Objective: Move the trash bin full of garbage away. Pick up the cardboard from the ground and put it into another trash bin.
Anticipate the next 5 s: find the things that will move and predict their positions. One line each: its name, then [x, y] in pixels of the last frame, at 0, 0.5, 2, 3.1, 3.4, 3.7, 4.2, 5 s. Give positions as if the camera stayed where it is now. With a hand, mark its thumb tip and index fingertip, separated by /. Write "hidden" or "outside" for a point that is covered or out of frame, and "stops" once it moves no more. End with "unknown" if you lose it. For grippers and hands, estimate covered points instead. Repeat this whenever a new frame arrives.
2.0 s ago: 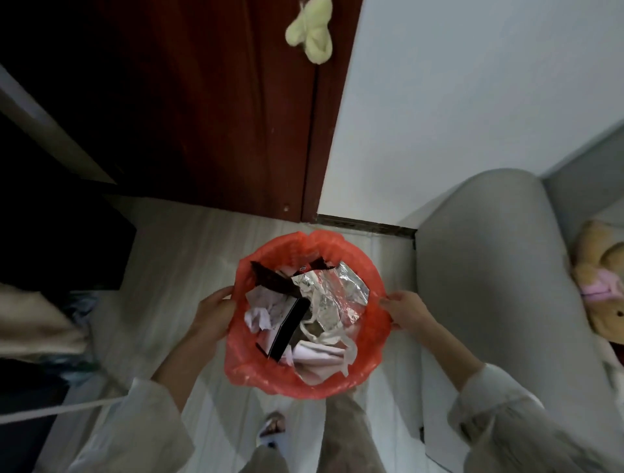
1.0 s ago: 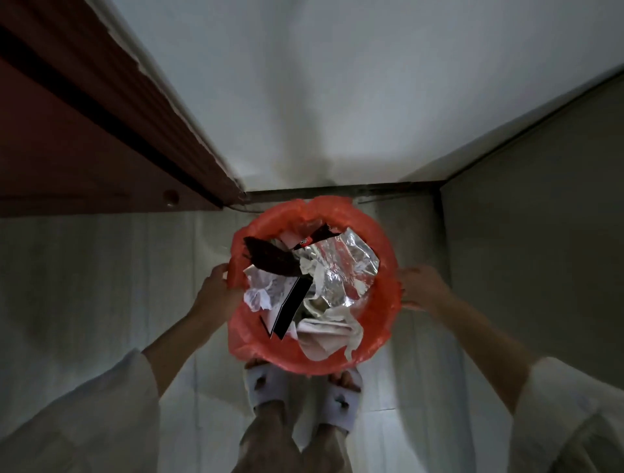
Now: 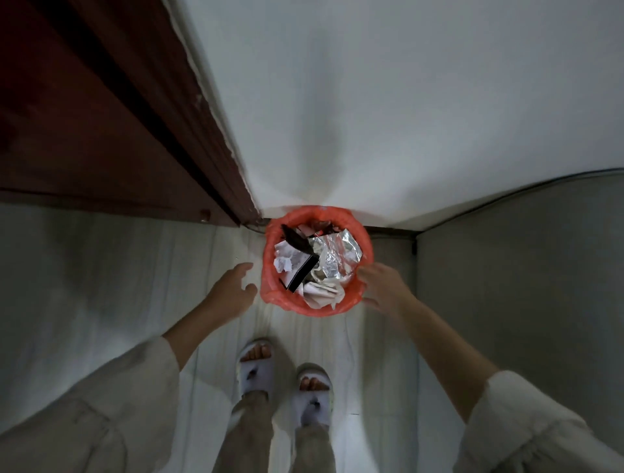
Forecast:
left hand: [253, 283]/[250, 261] outside unknown
right hand: [356, 267]/[353, 269] outside unknown

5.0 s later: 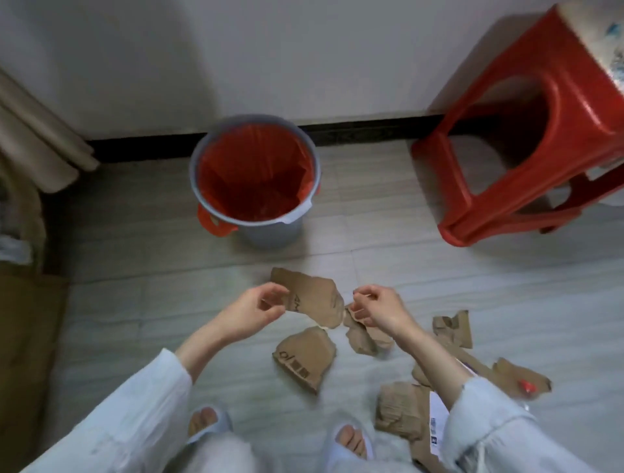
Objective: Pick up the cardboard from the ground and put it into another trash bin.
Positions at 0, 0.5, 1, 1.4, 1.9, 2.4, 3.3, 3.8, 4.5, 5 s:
folded cardboard scrap with bold black characters: [305, 357] [310, 356] [312, 347] [322, 310] [302, 200] [271, 212] hidden hidden hidden hidden
long flat cardboard scrap with AM lettering: [310, 295] [302, 295] [307, 290] [352, 268] [362, 173] [300, 177] [279, 191] [283, 197] [328, 195] [328, 195]
left hand: [285, 306]/[289, 292] [308, 353]/[304, 320] [297, 333]/[297, 329] [307, 306]/[308, 306] [273, 197]/[276, 192] [245, 209]/[250, 208] [261, 246]/[259, 242] [264, 235]/[260, 234] [319, 241]/[315, 239] [366, 286]/[379, 283]
right hand: [358, 297]/[353, 299] [321, 306]/[341, 292] [338, 293]/[342, 293] [374, 270]/[373, 269] [387, 200]/[387, 197] [324, 191]/[324, 188] [278, 185]/[275, 183] [277, 190]/[270, 189] [347, 234]/[344, 229] [407, 292]/[409, 276]

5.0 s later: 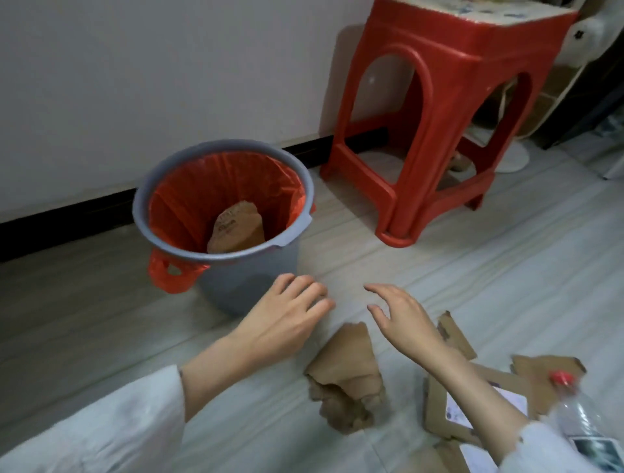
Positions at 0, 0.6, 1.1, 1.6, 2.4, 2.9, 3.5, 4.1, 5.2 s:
plain folded cardboard scrap with ragged end: [346, 375] [358, 379] [351, 340] [346, 203] [246, 224] [221, 239] hidden hidden hidden
small cardboard piece with white and purple label: [473, 404] [483, 402] [467, 383] [403, 244] [263, 93] [215, 187] [234, 241] stops
cardboard scrap with exposed corrugation: outside outside outside outside outside outside outside outside [362, 427]
left hand: [306, 310]/[324, 301] [354, 390]/[326, 342] [341, 345]/[332, 321] [336, 220]/[321, 200] [211, 216]/[226, 192] [189, 231]/[200, 235] [197, 233]/[212, 229] [351, 347]/[362, 340] [350, 390]/[347, 389]
right hand: [369, 302]/[363, 282] [439, 382]/[434, 339] [421, 345]/[421, 343] [410, 238]/[417, 245] [320, 132]/[315, 129] [257, 175]/[258, 177] [269, 205]/[256, 191] [432, 342]/[428, 327] [407, 362]/[406, 353]

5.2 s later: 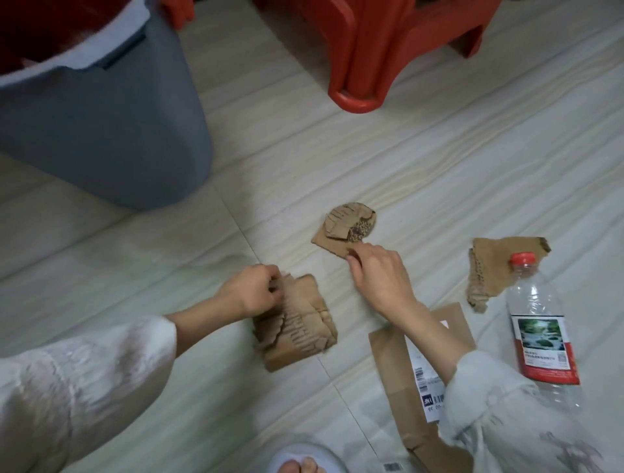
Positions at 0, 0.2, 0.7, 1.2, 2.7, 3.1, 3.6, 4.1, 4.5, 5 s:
small crumpled cardboard scrap: [346, 229] [339, 232] [312, 245] [289, 76] hidden hidden hidden hidden hidden hidden
cardboard scrap with exposed corrugation: [295, 322] [267, 309] [234, 295] [92, 248] hidden hidden hidden hidden hidden hidden
large flattened cardboard box with shipping label: [421, 380] [421, 380] [421, 380] [421, 380] [421, 380] [421, 380] [441, 393] [388, 376] [386, 371] [317, 316]
flat jagged cardboard scrap with curled corner: [500, 264] [500, 264] [500, 264] [500, 264] [500, 264] [500, 264] [500, 264] [500, 264] [489, 249] [421, 234]
left hand: [283, 287]/[280, 286] [254, 277]/[247, 274] [220, 252]/[212, 250] [160, 183]/[144, 180] outside [156, 171]/[200, 168] [339, 302]/[354, 282] [343, 317]/[316, 284] [345, 333]/[375, 280] [274, 306]/[269, 266]
right hand: [351, 254]/[351, 244] [336, 236]/[367, 198] [322, 237]/[337, 231] [308, 74]/[321, 75] [5, 18]/outside [333, 209]/[330, 182] [418, 350]/[472, 322] [422, 266]/[444, 254] [426, 274]/[454, 259] [403, 257]/[437, 254]

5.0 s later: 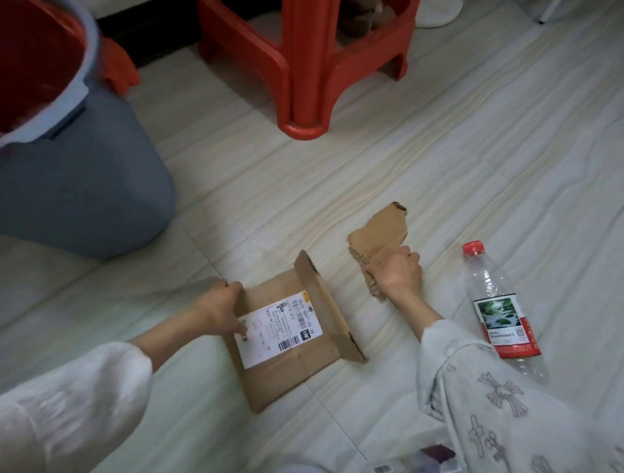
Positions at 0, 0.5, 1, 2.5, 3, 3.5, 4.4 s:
large flattened cardboard box with shipping label: [288, 332] [255, 307] [175, 307] outside outside outside [12, 142]
flat jagged cardboard scrap with curled corner: [378, 240] [337, 224] [265, 187] outside outside outside [58, 10]
left hand: [249, 330]/[241, 292] [209, 286]/[218, 273] [139, 263]/[144, 245] outside outside outside outside/[0, 117]
right hand: [366, 263]/[398, 256] [324, 254]/[323, 258] [242, 242]/[247, 236] outside [31, 41]/[5, 60] [26, 52]/[20, 58] [30, 51]/[48, 70]

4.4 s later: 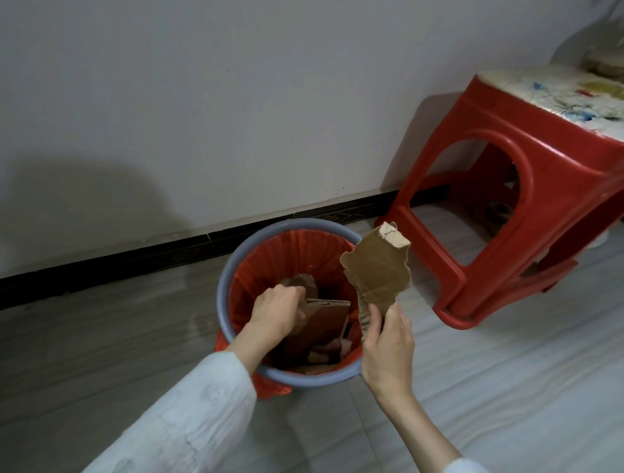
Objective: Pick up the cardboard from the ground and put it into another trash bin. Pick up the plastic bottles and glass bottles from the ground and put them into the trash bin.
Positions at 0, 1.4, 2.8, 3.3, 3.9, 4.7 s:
large flattened cardboard box with shipping label: [314, 330] [293, 298] [293, 298] [293, 298] [293, 298] hidden
flat jagged cardboard scrap with curled corner: [376, 269] [321, 331] hidden [324, 306] [324, 306] hidden
clear plastic bottle with purple cap: hidden hidden outside outside outside [374, 408]
left hand: [297, 309]/[299, 298] [285, 312]/[295, 296] outside outside outside [401, 374]/[383, 312]
right hand: [370, 305]/[367, 309] [363, 321]/[350, 309] outside outside outside [483, 365]/[470, 369]

